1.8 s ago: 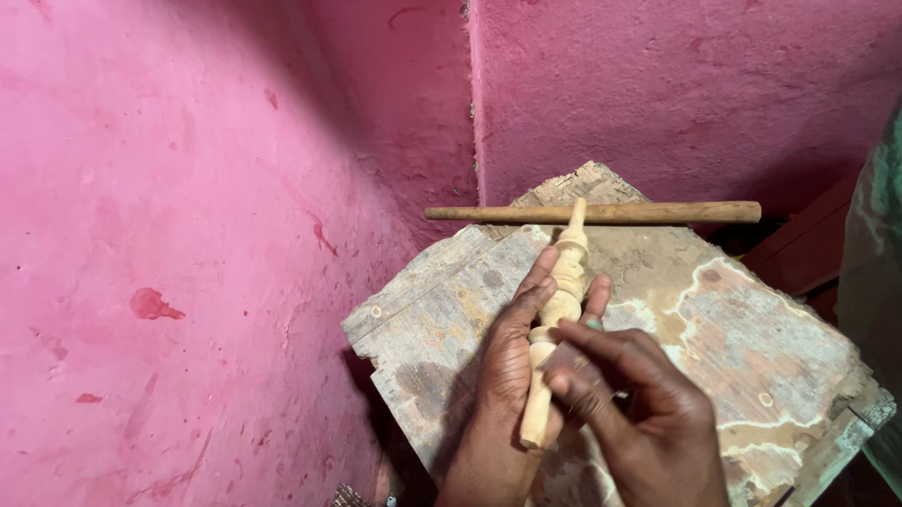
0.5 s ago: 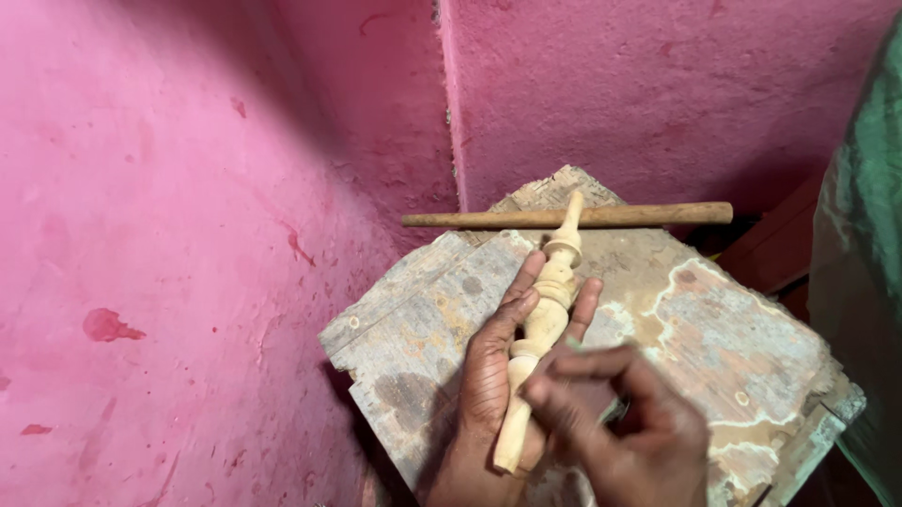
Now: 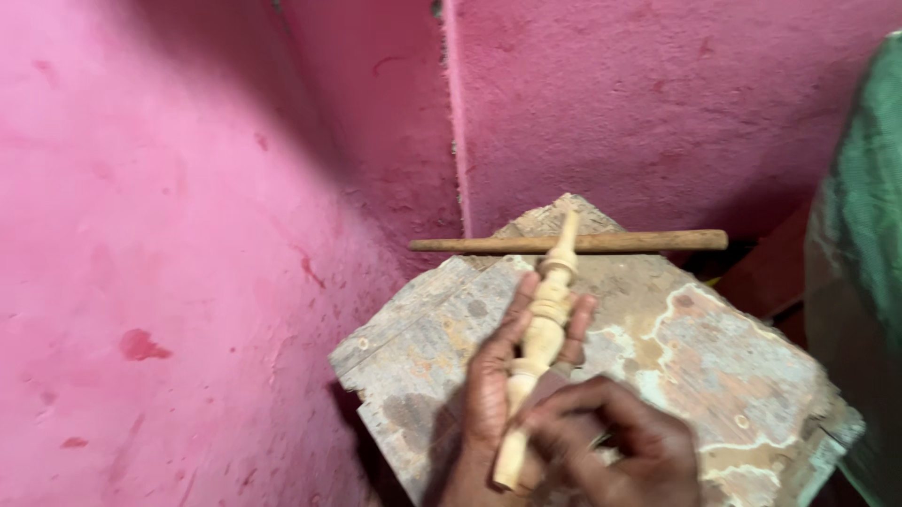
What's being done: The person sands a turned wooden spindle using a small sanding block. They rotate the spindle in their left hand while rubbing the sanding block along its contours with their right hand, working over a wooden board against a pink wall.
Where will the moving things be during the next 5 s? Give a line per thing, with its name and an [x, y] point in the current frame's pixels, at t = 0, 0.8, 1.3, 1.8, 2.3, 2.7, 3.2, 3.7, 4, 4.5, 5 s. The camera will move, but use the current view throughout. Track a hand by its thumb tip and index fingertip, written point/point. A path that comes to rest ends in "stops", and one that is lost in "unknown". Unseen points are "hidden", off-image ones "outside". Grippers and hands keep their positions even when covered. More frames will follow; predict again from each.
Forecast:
turned wooden spindle: [543, 338] [540, 338] [548, 335] [540, 339] [540, 341] [542, 338] [547, 342] [551, 347] [547, 347] [536, 342] [558, 350]
small maroon sanding block with green edge: [557, 404] [536, 422] [564, 396] [538, 420] [523, 431] [551, 401] [545, 410] [546, 405] [560, 392] [555, 398] [579, 392]
left hand: [529, 314]/[544, 270] [518, 315]/[538, 272] [519, 315]/[541, 275] [517, 319]/[546, 275] [521, 314]/[556, 269] [516, 321]/[562, 289] [523, 326]/[559, 292] [534, 330]/[570, 299] [528, 326]/[562, 297] [527, 318]/[557, 283] [532, 327]/[567, 286]
right hand: [543, 434]/[548, 422] [525, 445]/[536, 432] [531, 417]/[548, 401] [518, 443]/[533, 422] [508, 459]/[517, 440] [547, 427]/[550, 413] [537, 429]/[544, 425] [536, 418]/[548, 408] [545, 397]/[552, 402] [546, 413]/[557, 398] [576, 390]/[574, 398]

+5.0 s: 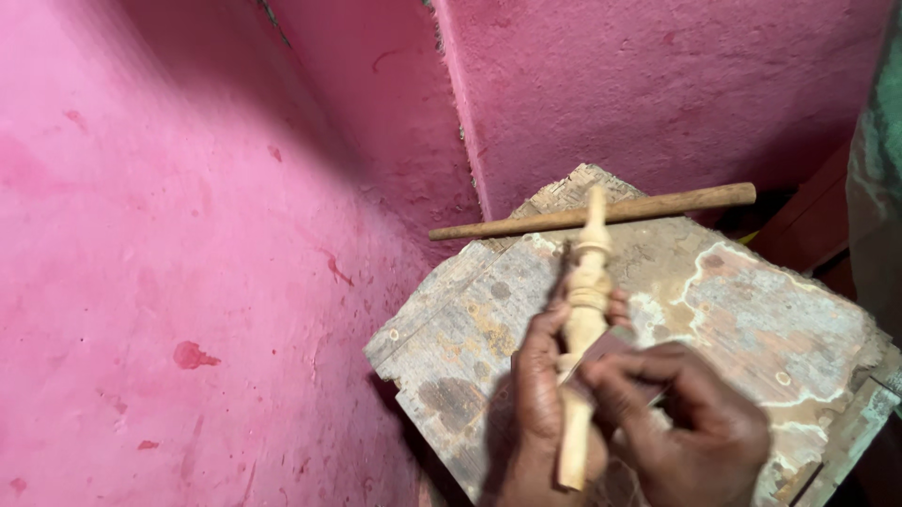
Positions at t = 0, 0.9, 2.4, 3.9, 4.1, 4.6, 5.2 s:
turned wooden spindle: [585, 324] [531, 312] [566, 323] [586, 327] [572, 328] [575, 326] [579, 325]
small maroon sanding block with green edge: [609, 363] [588, 364] [605, 368] [611, 371] [602, 374] [609, 368] [608, 366]
left hand: [556, 304]/[589, 260] [508, 285]/[533, 265] [555, 297]/[541, 259] [563, 302]/[561, 259] [562, 300]/[555, 250] [565, 299]/[560, 253] [563, 304]/[560, 261]
right hand: [606, 362]/[605, 369] [580, 392]/[591, 334] [576, 392]/[603, 332] [579, 383]/[607, 329] [586, 382]/[604, 332] [582, 376]/[598, 328] [588, 382]/[604, 328]

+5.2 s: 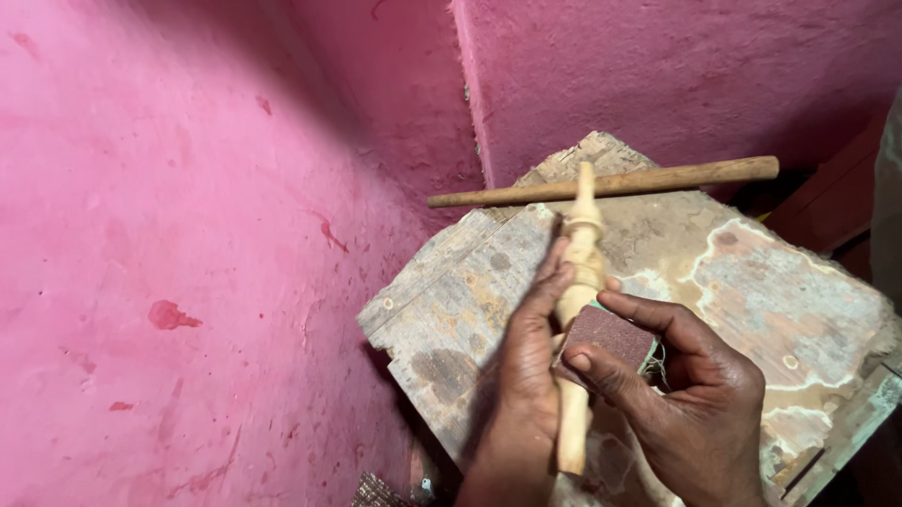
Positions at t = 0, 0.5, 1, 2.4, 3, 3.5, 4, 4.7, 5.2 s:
turned wooden spindle: [576, 303] [555, 306] [560, 305] [547, 305] [532, 304] [545, 297] [553, 309] [554, 310] [528, 301]
small maroon sanding block with green edge: [606, 346] [669, 316] [598, 330] [590, 344] [579, 363] [589, 329] [593, 337] [597, 345] [578, 362]
left hand: [562, 280]/[560, 234] [541, 273]/[555, 240] [542, 272]/[551, 238] [530, 268]/[537, 237] [513, 260]/[534, 234] [520, 263]/[533, 231] [529, 279]/[530, 238] [534, 272]/[544, 238] [514, 248]/[555, 248]
right hand: [585, 362]/[604, 306] [656, 310]/[660, 271] [588, 349]/[602, 287] [572, 361]/[599, 307] [564, 379]/[578, 319] [570, 353]/[593, 301] [581, 338]/[607, 298] [585, 353]/[601, 308] [563, 364]/[572, 315]

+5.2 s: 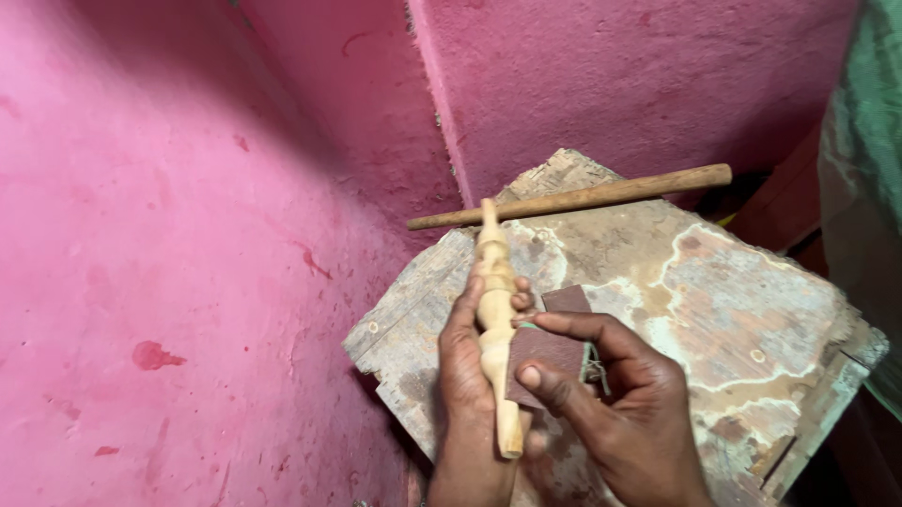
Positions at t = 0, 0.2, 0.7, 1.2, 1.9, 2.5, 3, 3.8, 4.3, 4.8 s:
turned wooden spindle: [496, 311] [529, 314] [519, 317] [532, 318] [526, 314] [526, 313] [516, 310] [521, 313] [465, 295] [429, 295]
small maroon sanding block with green edge: [544, 368] [567, 345] [554, 345] [575, 334] [572, 345] [556, 351] [543, 351] [568, 347] [523, 358] [490, 377]
left hand: [479, 262]/[519, 258] [497, 285]/[520, 269] [497, 278]/[528, 264] [515, 274]/[536, 246] [506, 276]/[525, 255] [504, 279]/[522, 248] [500, 275]/[516, 245] [495, 281]/[511, 254] [437, 268]/[430, 236] [402, 268]/[387, 241]
right hand: [530, 371]/[536, 322] [545, 352]/[553, 304] [545, 353]/[555, 304] [548, 349]/[553, 328] [557, 345]/[566, 286] [548, 358]/[549, 329] [541, 365]/[538, 353] [558, 351]/[564, 301] [530, 383]/[522, 365] [521, 414]/[498, 384]

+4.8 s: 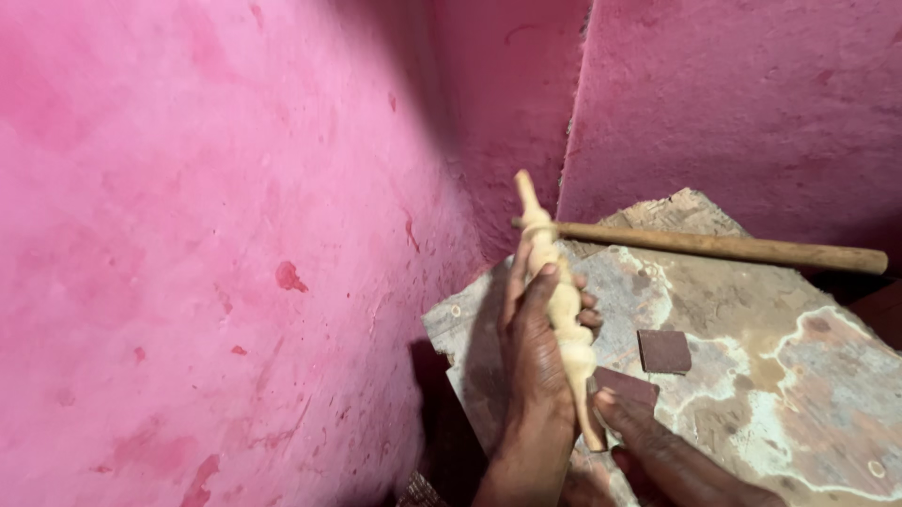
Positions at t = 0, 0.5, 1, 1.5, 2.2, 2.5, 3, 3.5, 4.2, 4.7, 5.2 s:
turned wooden spindle: [562, 306] [545, 303] [584, 304] [563, 311] [565, 296] [565, 301] [542, 299] [572, 309] [605, 320] [654, 336] [615, 317]
small maroon sanding block with green edge: [598, 408] [589, 429] [605, 444] [623, 433] [622, 419] [622, 416] [608, 417] [634, 411] [693, 413] [697, 391] [736, 402]
left hand: [550, 270]/[532, 238] [528, 261]/[528, 236] [571, 277]/[549, 234] [556, 282]/[520, 242] [562, 266]/[522, 215] [554, 263]/[524, 224] [549, 263]/[513, 233] [566, 277]/[533, 249] [586, 285]/[612, 278] [634, 298]/[664, 291] [583, 279]/[614, 270]
right hand: [624, 459]/[604, 419] [623, 410]/[612, 395] [631, 439]/[617, 405] [623, 455]/[591, 395] [642, 445]/[627, 417] [639, 449]/[624, 410] [637, 449]/[622, 408] [653, 440]/[633, 404] [698, 416]/[713, 368] [699, 405]/[721, 361] [757, 411]/[738, 389]

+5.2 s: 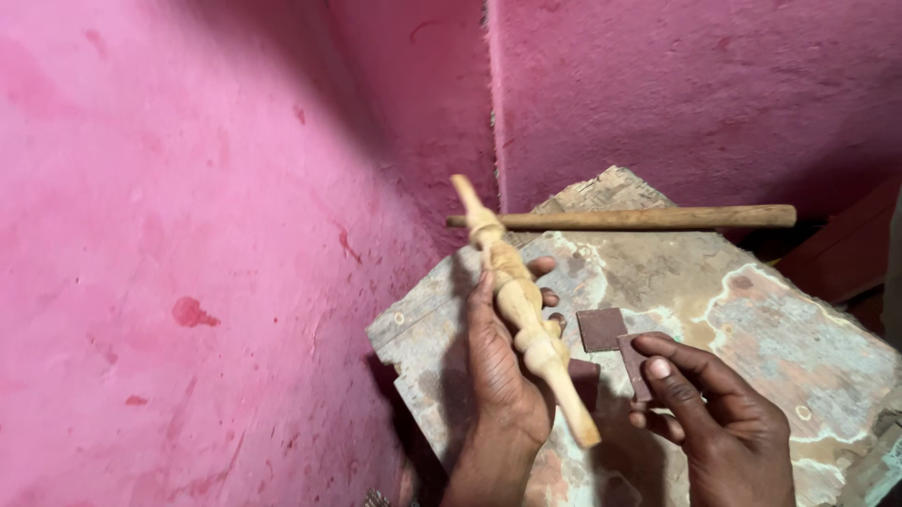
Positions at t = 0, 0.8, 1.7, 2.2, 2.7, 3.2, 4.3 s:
turned wooden spindle: [520, 303] [621, 321] [691, 407] [642, 404] [664, 420] [655, 427] [651, 412]
small maroon sanding block with green edge: [644, 363] [758, 318] [715, 351] [762, 342] [763, 344] [748, 354] [763, 346]
left hand: [481, 271]/[516, 256] [587, 316]/[607, 293] [712, 398]/[701, 411] [676, 343]/[694, 339] [694, 359]/[707, 343] [684, 356]/[699, 339] [673, 350]/[696, 342]
right hand: [661, 369]/[646, 351] [812, 343]/[750, 334] [764, 353]/[717, 368] [765, 367]/[808, 315] [738, 356]/[788, 316] [740, 364]/[775, 328] [737, 354]/[782, 317]

